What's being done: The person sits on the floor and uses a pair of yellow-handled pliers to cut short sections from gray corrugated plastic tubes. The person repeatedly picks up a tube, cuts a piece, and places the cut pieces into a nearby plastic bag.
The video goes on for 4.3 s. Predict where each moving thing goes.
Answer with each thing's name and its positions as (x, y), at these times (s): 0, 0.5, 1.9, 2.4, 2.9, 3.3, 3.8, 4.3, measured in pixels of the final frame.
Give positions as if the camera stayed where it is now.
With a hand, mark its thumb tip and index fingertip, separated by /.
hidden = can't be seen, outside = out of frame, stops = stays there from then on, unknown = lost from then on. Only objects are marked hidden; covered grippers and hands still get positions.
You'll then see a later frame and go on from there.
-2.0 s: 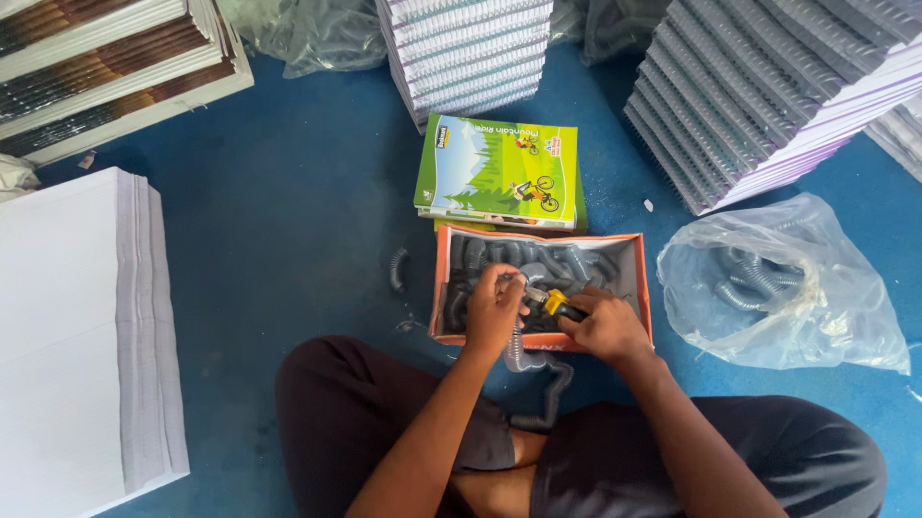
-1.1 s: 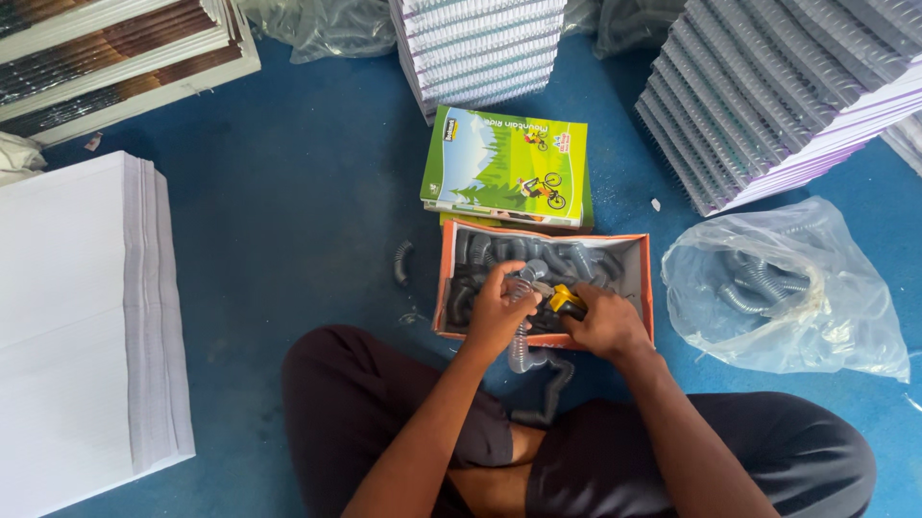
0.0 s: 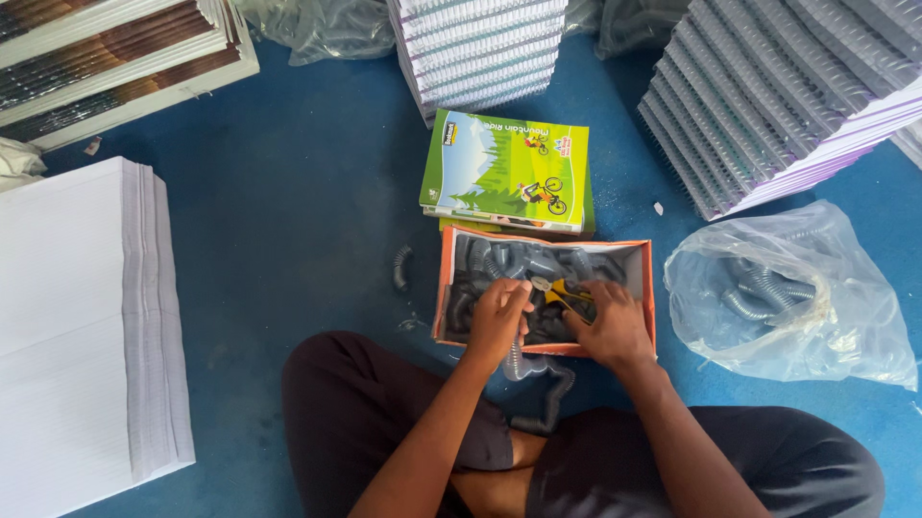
long gray corrugated plastic tube: (517, 366) (530, 336) (491, 371) (487, 378) stops
left hand: (526, 286)/(527, 290) (530, 259)/(535, 258) (545, 311)/(532, 290) (551, 315)/(543, 302) (545, 313)/(544, 306) (537, 313)/(538, 302) (538, 311)/(536, 301) (539, 312)/(541, 313)
right hand: (567, 314)/(583, 281) (530, 352)/(541, 331) (567, 306)/(561, 289) (562, 318)/(557, 308) (568, 312)/(557, 305) (575, 301)/(564, 302) (551, 324)/(550, 311) (558, 317)/(557, 310)

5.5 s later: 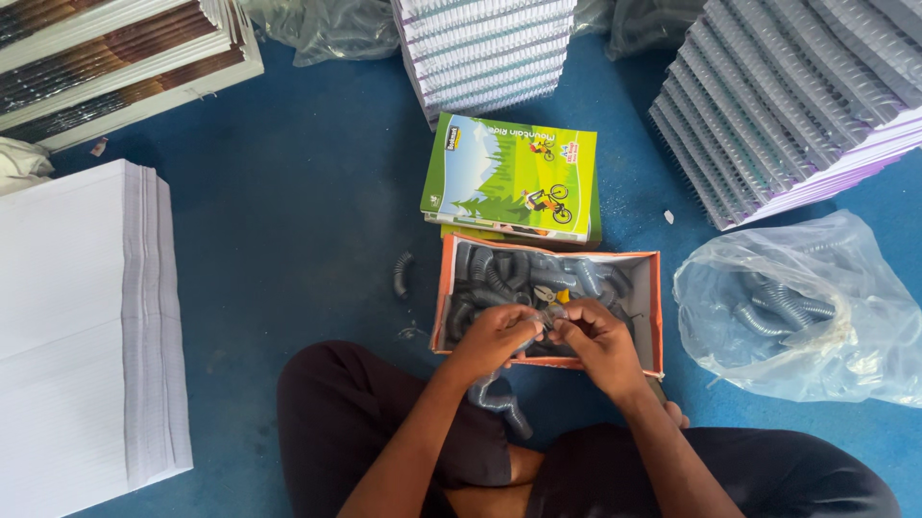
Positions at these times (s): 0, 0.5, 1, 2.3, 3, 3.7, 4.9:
right hand: (562, 325)/(556, 320) (550, 335)/(545, 325) (557, 331)/(553, 319) (549, 349)/(561, 294) (553, 346)/(552, 323) (547, 351)/(546, 322) (544, 354)/(542, 325)

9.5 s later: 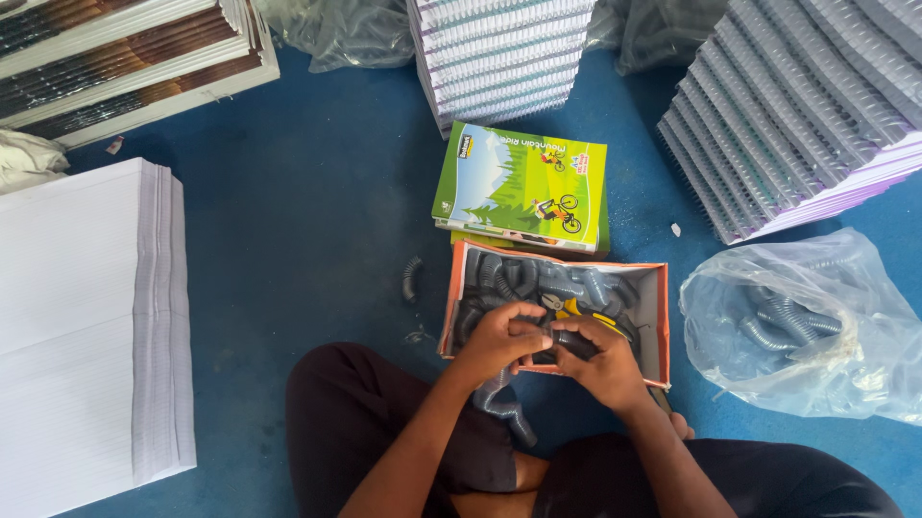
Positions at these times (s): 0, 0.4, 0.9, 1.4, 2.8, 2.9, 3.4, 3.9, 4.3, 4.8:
left hand: (545, 342)/(543, 314) (543, 340)/(544, 315) (545, 342)/(544, 312) (540, 341)/(544, 316) (537, 321)/(539, 313) (538, 319)/(538, 311) (532, 309)/(531, 303) (535, 309)/(533, 306) stops
right hand: (557, 353)/(557, 326) (554, 358)/(549, 323) (559, 352)/(555, 325) (552, 365)/(542, 331) (585, 339)/(592, 318) (587, 346)/(593, 320) (585, 341)/(594, 318) (582, 346)/(587, 322) stops

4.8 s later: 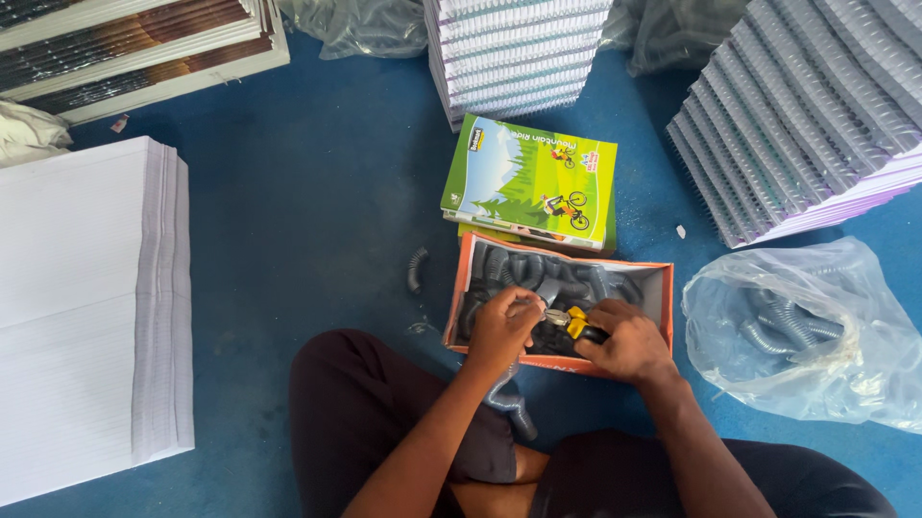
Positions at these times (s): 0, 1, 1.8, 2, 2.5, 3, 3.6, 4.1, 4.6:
left hand: (543, 306)/(542, 305) (538, 301)/(527, 303) (548, 362)/(547, 311) (556, 344)/(550, 321) (557, 302)/(560, 313) (564, 322)/(558, 309) (551, 316)/(552, 308) stops
right hand: (581, 345)/(589, 323) (580, 331)/(592, 327) (586, 306)/(581, 308) (592, 300)/(585, 304) (585, 309)/(577, 319) (570, 325)/(563, 318) (573, 318)/(564, 316) (561, 332)/(557, 321) (561, 330)/(560, 324)

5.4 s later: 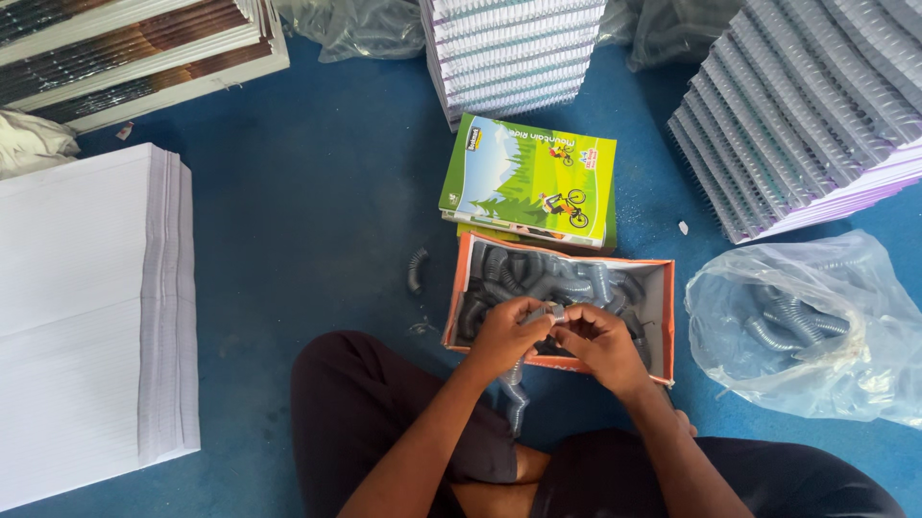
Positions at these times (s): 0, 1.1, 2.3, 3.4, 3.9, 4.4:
right hand: (560, 335)/(553, 321) (572, 318)/(567, 317) (565, 327)/(560, 326) (573, 316)/(567, 319) (559, 330)/(552, 328) (575, 317)/(570, 321)

